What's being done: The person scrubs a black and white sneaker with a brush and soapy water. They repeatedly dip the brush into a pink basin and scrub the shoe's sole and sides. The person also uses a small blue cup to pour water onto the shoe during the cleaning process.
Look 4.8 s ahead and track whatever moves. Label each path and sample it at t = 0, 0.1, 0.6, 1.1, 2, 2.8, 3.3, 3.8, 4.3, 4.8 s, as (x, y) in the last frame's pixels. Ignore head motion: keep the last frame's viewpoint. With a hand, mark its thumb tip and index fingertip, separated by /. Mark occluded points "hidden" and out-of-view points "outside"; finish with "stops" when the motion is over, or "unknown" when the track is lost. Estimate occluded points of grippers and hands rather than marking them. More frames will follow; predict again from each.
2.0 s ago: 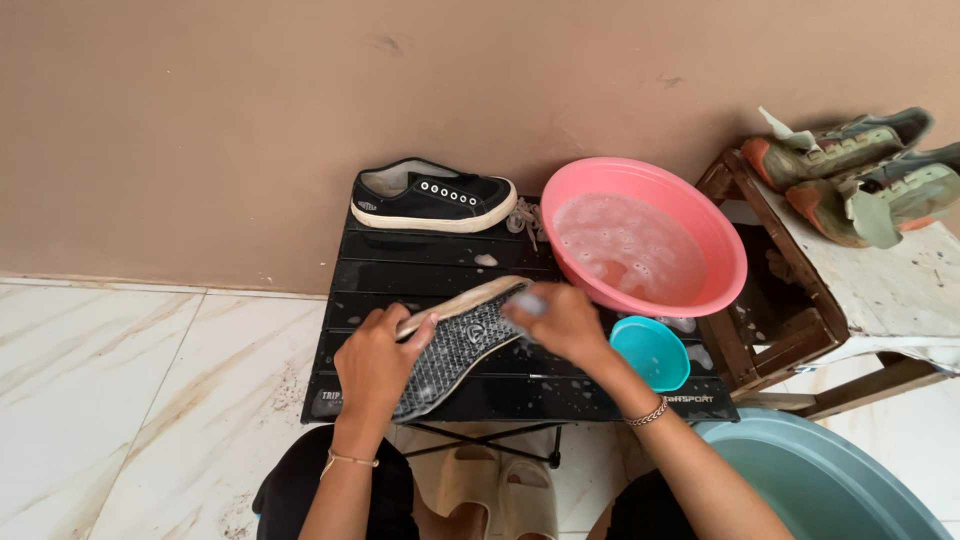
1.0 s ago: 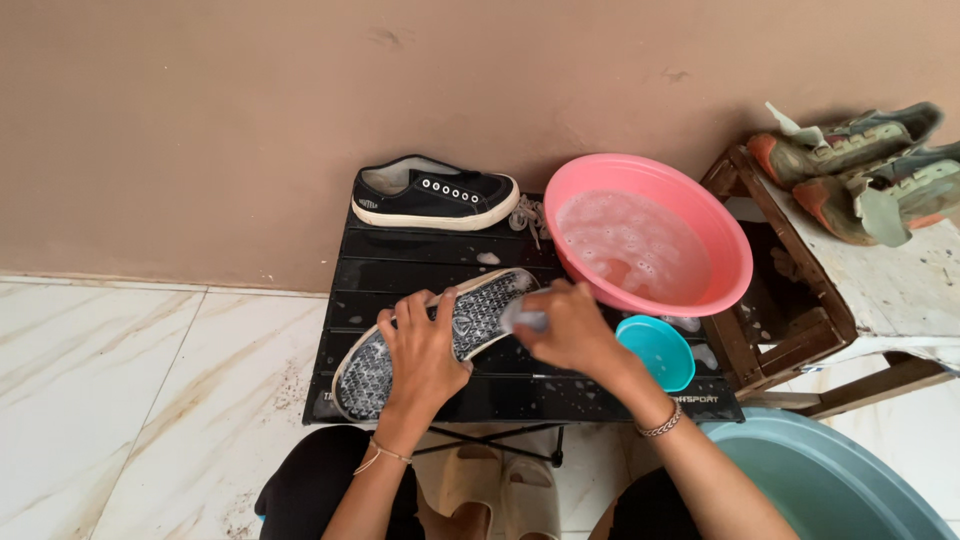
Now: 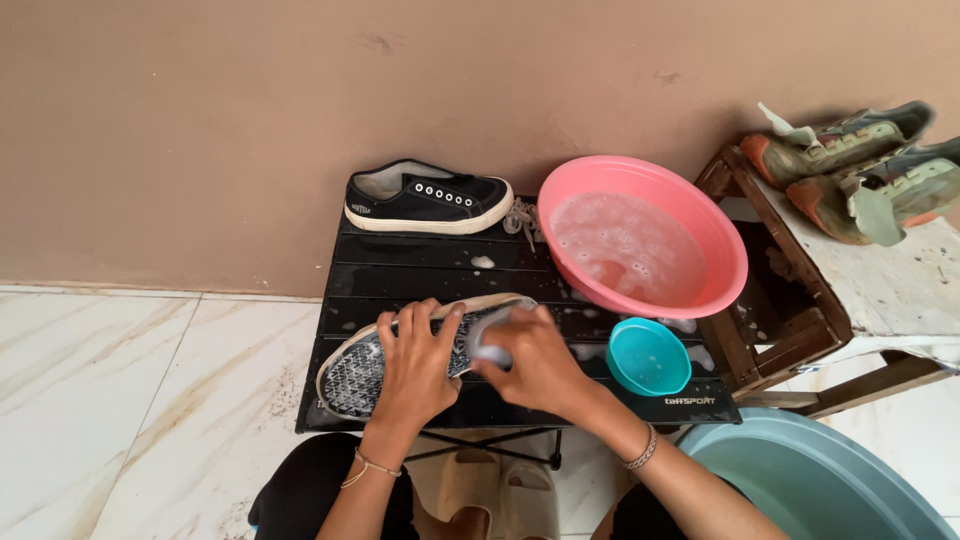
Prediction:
small pale blue scrub brush: (495, 336) (503, 335) (537, 307) (622, 248) (483, 330) (539, 313) (548, 296) (562, 282) (535, 304) (530, 322)
left hand: (449, 377)/(460, 308) (450, 378)/(462, 307) (453, 380)/(463, 308) (450, 381)/(457, 307) (464, 380)/(454, 310) (446, 377)/(447, 310) (453, 372)/(447, 304) (449, 362)/(436, 293) (451, 367)/(447, 299) (456, 370)/(458, 304)
right hand: (485, 361)/(494, 355) (493, 351)/(502, 345) (523, 311)/(531, 303) (603, 261)/(618, 250) (472, 339)/(488, 319) (525, 328)/(541, 320) (532, 309)/(548, 303) (540, 292)/(558, 283) (520, 320)/(532, 306) (518, 343)/(535, 335)

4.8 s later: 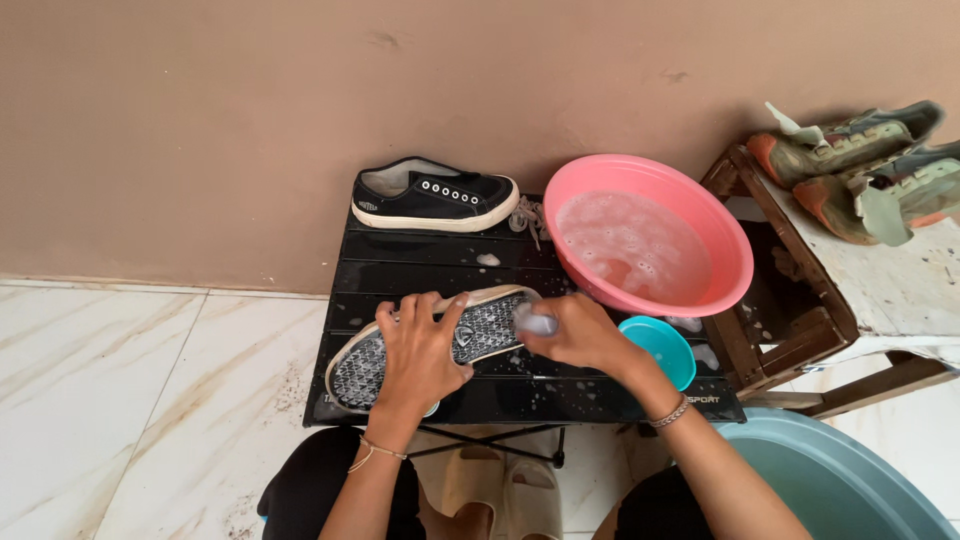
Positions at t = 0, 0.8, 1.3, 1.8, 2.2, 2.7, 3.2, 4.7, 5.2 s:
black canvas sneaker with white sole edge: (434, 343) (436, 344) (437, 342) (443, 343) (444, 342) (454, 343) (473, 336) stops
small pale blue scrub brush: (535, 320) (533, 335) (536, 324) (519, 313) (546, 280) (638, 259) (551, 291) (510, 330) (505, 325)
left hand: (462, 365)/(464, 301) (464, 366)/(465, 300) (466, 363)/(466, 298) (475, 361)/(472, 298) (456, 361)/(442, 295) (450, 371)/(426, 331) (476, 368)/(460, 334) (432, 373)/(460, 348) (435, 373)/(455, 344)
right hand: (523, 340)/(540, 332) (529, 356)/(534, 345) (521, 345)/(533, 332) (497, 337)/(509, 326) (531, 289)/(546, 279) (622, 264)/(637, 262) (530, 301)/(551, 291) (497, 339)/(519, 332) (491, 331)/(513, 335)

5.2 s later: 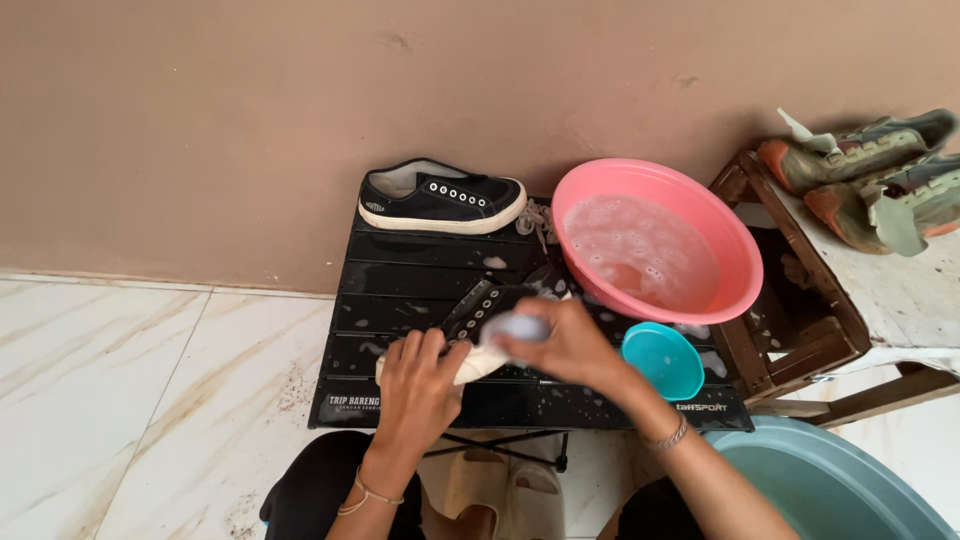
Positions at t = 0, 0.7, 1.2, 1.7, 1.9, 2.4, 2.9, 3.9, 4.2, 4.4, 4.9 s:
black canvas sneaker with white sole edge: (477, 339) (476, 328) (473, 303) (481, 302) (485, 307) (482, 304) (460, 297) (504, 319) (505, 311) (506, 305) (501, 299)
small pale blue scrub brush: (513, 330) (504, 333) (487, 374) (511, 335) (494, 383) (527, 333) (552, 303) (454, 395) (454, 387) (477, 368) (495, 343)
left hand: (442, 377)/(462, 349) (441, 377)/(450, 329) (438, 367)/(454, 348) (448, 372)/(463, 350) (449, 373)/(463, 351) (460, 366)/(461, 347) (460, 350)/(433, 324) (453, 340)/(486, 346) (454, 343)/(480, 339) (452, 336)/(491, 336) (449, 338)/(490, 340)
right hand: (498, 337)/(520, 340) (485, 347)/(507, 335) (469, 375)/(490, 375) (488, 347)/(505, 343) (476, 391)/(492, 383) (502, 345)/(517, 345) (534, 311)/(549, 304) (441, 417)/(449, 406) (429, 408)/(455, 388) (449, 390)/(479, 381) (464, 354)/(489, 348)

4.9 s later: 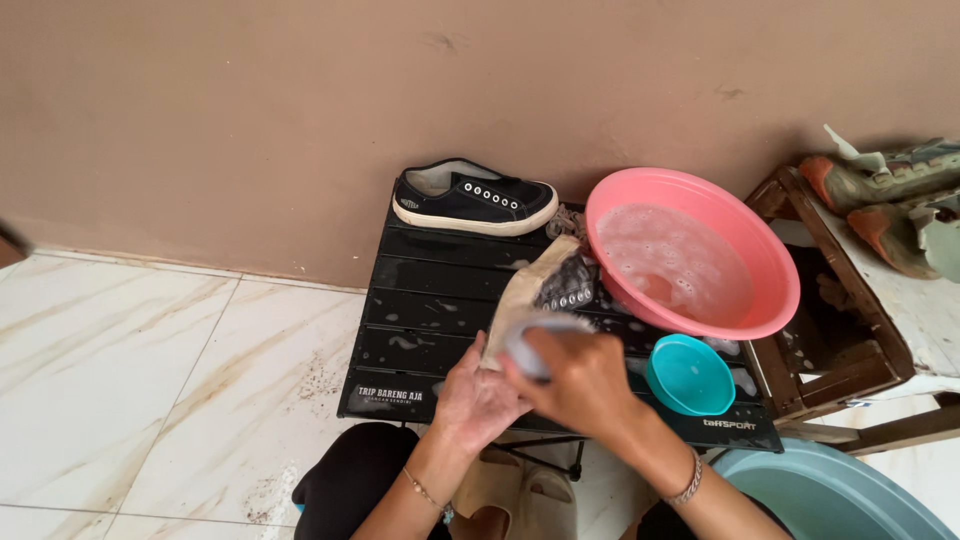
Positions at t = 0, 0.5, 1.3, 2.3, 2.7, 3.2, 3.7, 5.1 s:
black canvas sneaker with white sole edge: (537, 300) (532, 315) (532, 324) (525, 322) (526, 328) (530, 339) stops
small pale blue scrub brush: (535, 342) (542, 318) (568, 292) (574, 285) (553, 296) (578, 287) (556, 308) (615, 288)
left hand: (484, 335)/(524, 340) (483, 346)/(511, 353) (468, 349)/(483, 352) (476, 334)/(448, 331) (519, 367)/(500, 324) (512, 376)/(501, 350) (511, 375)/(501, 347) (506, 375)/(491, 340)
right hand: (505, 352)/(530, 347) (512, 331)/(527, 328) (542, 298)/(557, 298) (552, 294)/(571, 287) (540, 307)/(559, 293) (547, 300)/(580, 296) (537, 312)/(568, 310) (597, 293)/(613, 286)

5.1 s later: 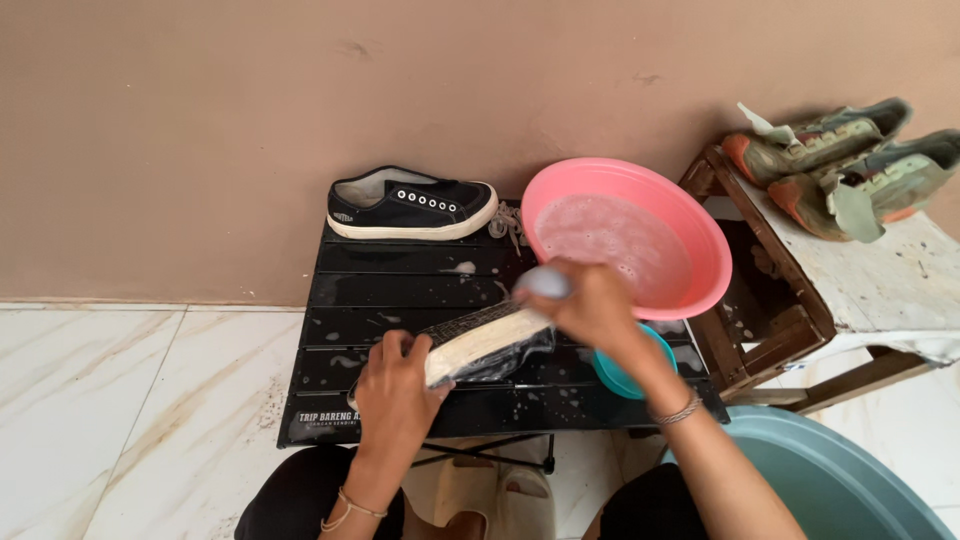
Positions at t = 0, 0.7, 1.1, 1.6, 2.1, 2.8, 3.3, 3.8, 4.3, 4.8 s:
black canvas sneaker with white sole edge: (465, 345) (450, 363) (442, 365) (439, 340) (436, 333) (431, 342) (428, 350) (453, 345) (456, 351) (441, 347)
small pale blue scrub brush: (542, 285) (493, 315) (484, 327) (525, 285) (561, 279) (522, 303) (491, 309) (523, 284) (529, 295) (520, 306)
left hand: (446, 385)/(424, 351) (430, 386)/(416, 354) (423, 390)/(410, 351) (394, 367)/(386, 340) (406, 364)/(379, 337) (399, 372)/(388, 335) (403, 372)/(399, 340) (446, 375)/(440, 339) (433, 409)/(374, 352) (426, 397)/(362, 340)
right hand: (524, 293)/(541, 284) (471, 321)/(496, 319) (464, 338)/(489, 331) (502, 285)/(516, 283) (540, 266)/(566, 283) (507, 296)/(522, 288) (473, 316)/(493, 301) (496, 299)/(520, 285) (509, 301)/(532, 288) (502, 315)/(525, 300)

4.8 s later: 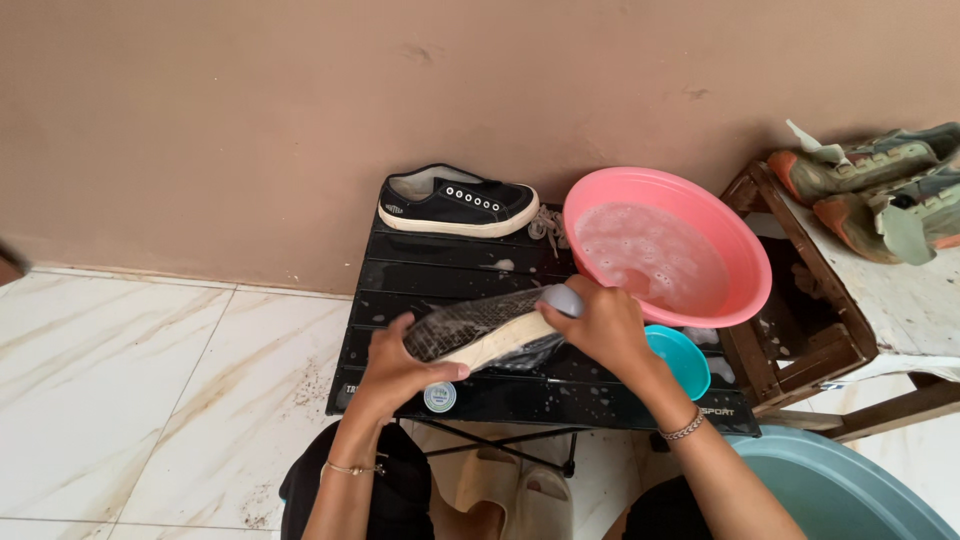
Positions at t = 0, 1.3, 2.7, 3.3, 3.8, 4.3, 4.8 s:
black canvas sneaker with white sole edge: (485, 332) (512, 315) (507, 311) (502, 315) (499, 310) (503, 315) (506, 317)
small pale blue scrub brush: (561, 300) (492, 353) (483, 330) (496, 345) (529, 314) (506, 311) (494, 308)
left hand: (471, 374)/(411, 320) (476, 385)/(461, 307) (498, 381)/(451, 296) (492, 382)/(449, 294) (486, 383)/(436, 288) (480, 390)/(449, 298) (473, 399)/(449, 308)
right hand: (543, 306)/(566, 295) (473, 365)/(491, 345) (466, 344)/(480, 328) (476, 364)/(486, 340) (512, 331)/(525, 310) (490, 325)/(510, 311) (471, 320)/(492, 304)

